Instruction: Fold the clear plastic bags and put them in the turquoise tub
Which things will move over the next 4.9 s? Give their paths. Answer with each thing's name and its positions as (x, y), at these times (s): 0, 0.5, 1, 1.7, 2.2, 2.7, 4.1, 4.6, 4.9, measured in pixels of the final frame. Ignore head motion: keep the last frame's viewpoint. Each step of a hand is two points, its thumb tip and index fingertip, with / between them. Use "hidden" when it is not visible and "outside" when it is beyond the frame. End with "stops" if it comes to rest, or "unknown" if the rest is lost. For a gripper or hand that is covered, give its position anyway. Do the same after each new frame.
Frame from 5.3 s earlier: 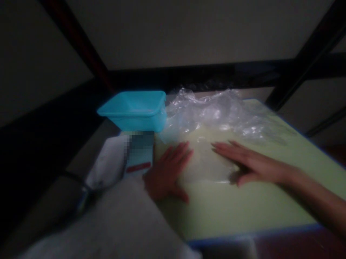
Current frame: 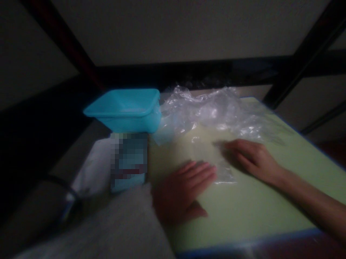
small clear plastic bag: (207, 160) (207, 159) (208, 159) (207, 159) (208, 159) (208, 162) (209, 157) (212, 157) (216, 168)
left hand: (215, 224)/(218, 179) (217, 227)/(220, 180) (216, 228)/(220, 183) (215, 229)/(221, 184) (216, 230)/(220, 183) (197, 191)/(196, 182) (196, 189)/(195, 179) (188, 174)/(194, 174) (187, 175)/(192, 173)
right hand: (236, 152)/(223, 149) (228, 159)/(219, 153) (228, 160)/(218, 152) (226, 169)/(216, 148) (231, 179)/(218, 145) (237, 185)/(242, 190) (234, 172)/(230, 173) (241, 160)/(234, 160) (244, 157)/(245, 160)

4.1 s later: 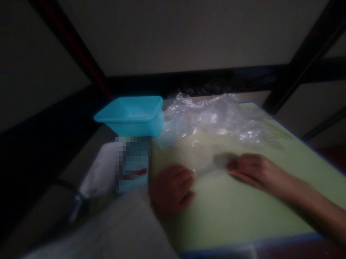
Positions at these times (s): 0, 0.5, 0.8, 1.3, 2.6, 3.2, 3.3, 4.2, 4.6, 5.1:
small clear plastic bag: (209, 160) (211, 161) (215, 172) (223, 188) (213, 185) (212, 184) (212, 184) (207, 181) (203, 183) (200, 186)
left hand: (196, 192)/(196, 182) (188, 177)/(194, 177) (187, 177)/(192, 176) (192, 172)/(187, 174) (181, 171)/(185, 164) (179, 167)/(181, 159) (179, 167)/(180, 159) (182, 166)/(182, 155) (185, 167)/(182, 150) (184, 166)/(183, 148)
right hand: (233, 175)/(230, 177) (239, 163)/(232, 163) (242, 161)/(243, 164) (233, 157)/(238, 163) (229, 158)/(219, 155) (228, 155)/(220, 151) (228, 155)/(221, 151) (231, 155)/(223, 152) (232, 163)/(222, 161) (235, 179)/(225, 183)

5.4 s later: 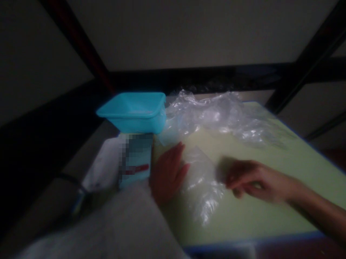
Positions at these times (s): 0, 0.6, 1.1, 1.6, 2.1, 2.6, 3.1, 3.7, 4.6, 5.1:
small clear plastic bag: (201, 182) (203, 184) (203, 186) (202, 184) (208, 179) stops
left hand: (185, 164)/(185, 146) (186, 165)/(185, 148) (187, 165)/(186, 148) (188, 165)/(186, 149) (187, 166)/(186, 148) (188, 165)/(189, 150) (204, 185)/(201, 156) (204, 187)/(196, 157) (186, 156)/(188, 159) (186, 157)/(188, 161)
right hand: (237, 189)/(227, 195) (231, 188)/(214, 157) (229, 202)/(209, 156) (227, 199)/(208, 154) (235, 190)/(218, 149) (232, 190)/(216, 149) (218, 189)/(206, 152) (218, 190)/(207, 152) (237, 190)/(241, 194) (239, 198)/(247, 202)

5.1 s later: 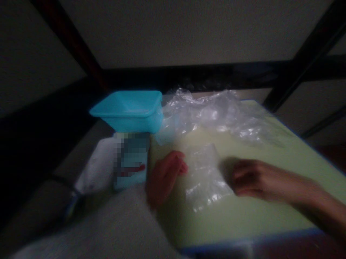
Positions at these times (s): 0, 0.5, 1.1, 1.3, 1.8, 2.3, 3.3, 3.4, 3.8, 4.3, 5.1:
small clear plastic bag: (206, 178) (206, 177) (204, 177) (205, 177) (205, 178) (203, 176) (200, 156) stops
left hand: (183, 157)/(185, 160) (184, 157)/(186, 162) (184, 158)/(186, 163) (184, 157)/(186, 162) (184, 158)/(187, 163) (179, 156)/(181, 161) (178, 154)/(179, 160) (179, 155)/(179, 160) (177, 157)/(178, 154) (177, 159)/(178, 153) (181, 169)/(180, 153)
right hand: (236, 197)/(244, 201) (236, 193)/(248, 200) (236, 189)/(227, 191) (233, 184)/(229, 185) (233, 179)/(222, 177) (233, 178)/(222, 176) (217, 153)/(216, 144) (218, 153)/(217, 143) (218, 151)/(218, 144) stops

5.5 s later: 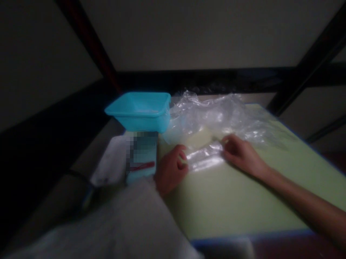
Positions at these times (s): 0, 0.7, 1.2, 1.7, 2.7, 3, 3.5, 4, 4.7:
left hand: (183, 165)/(187, 152) (182, 153)/(185, 159) (185, 152)/(189, 155) (184, 157)/(189, 152) (188, 158)/(190, 148) (188, 159)/(188, 149) (193, 161)/(194, 148) (227, 175)/(226, 154) (223, 173)/(218, 151)
right hand: (224, 152)/(223, 147) (224, 153)/(223, 147) (223, 152)/(222, 147) (224, 151)/(222, 145) (212, 168)/(210, 146) (211, 170)/(211, 143) (210, 172)/(206, 147) (228, 142)/(225, 141) (227, 148)/(220, 137)

